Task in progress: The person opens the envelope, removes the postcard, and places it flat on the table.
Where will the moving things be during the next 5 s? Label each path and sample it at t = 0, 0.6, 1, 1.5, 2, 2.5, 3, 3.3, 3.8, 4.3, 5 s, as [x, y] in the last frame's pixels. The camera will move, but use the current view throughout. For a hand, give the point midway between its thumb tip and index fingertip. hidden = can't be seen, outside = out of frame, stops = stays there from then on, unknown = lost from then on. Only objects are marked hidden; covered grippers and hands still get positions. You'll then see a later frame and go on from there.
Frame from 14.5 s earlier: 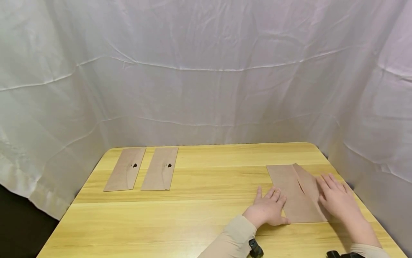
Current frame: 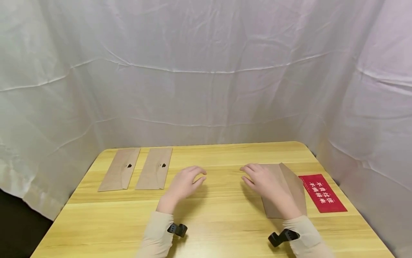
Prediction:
brown paper envelope: [154, 168] [154, 168] [154, 168] [156, 168] [157, 169] [165, 171] [174, 175] [181, 179] [191, 186] [202, 191] [203, 192]

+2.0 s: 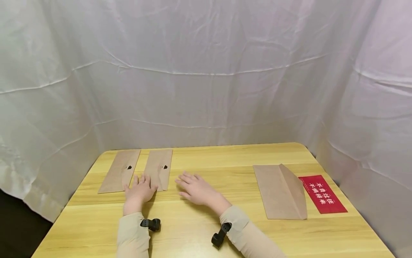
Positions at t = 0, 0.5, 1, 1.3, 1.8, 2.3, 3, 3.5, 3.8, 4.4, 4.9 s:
brown paper envelope: [157, 170] [165, 173] [174, 176] [181, 180] [192, 187] [202, 192] [204, 193] stops
left hand: [154, 180] [163, 182] [174, 189] [178, 196] [187, 204] [196, 208] stops
right hand: [178, 186] [181, 189] [187, 197] [194, 201] [206, 211] [217, 216] [217, 217] [209, 214] [210, 212] [220, 203] [223, 200]

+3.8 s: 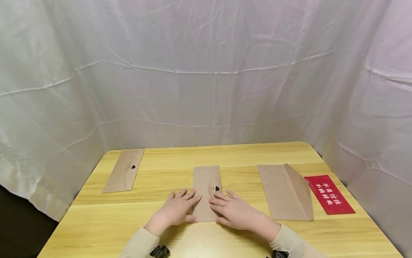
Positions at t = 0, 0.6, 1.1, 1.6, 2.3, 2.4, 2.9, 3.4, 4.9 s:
right hand: [213, 212] [224, 204] [227, 200] [226, 194] unknown

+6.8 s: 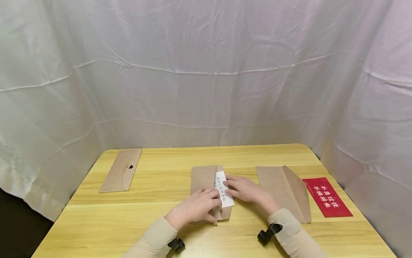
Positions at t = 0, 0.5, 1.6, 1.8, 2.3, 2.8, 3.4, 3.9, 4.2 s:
white postcard with text: [222, 189] [221, 189] [221, 190] [221, 192] [223, 190] [224, 190] [224, 190] [229, 188] [232, 188]
right hand: [226, 186] [226, 185] [215, 178] [214, 180] [219, 179] [220, 177] [224, 177] [229, 175] [232, 174]

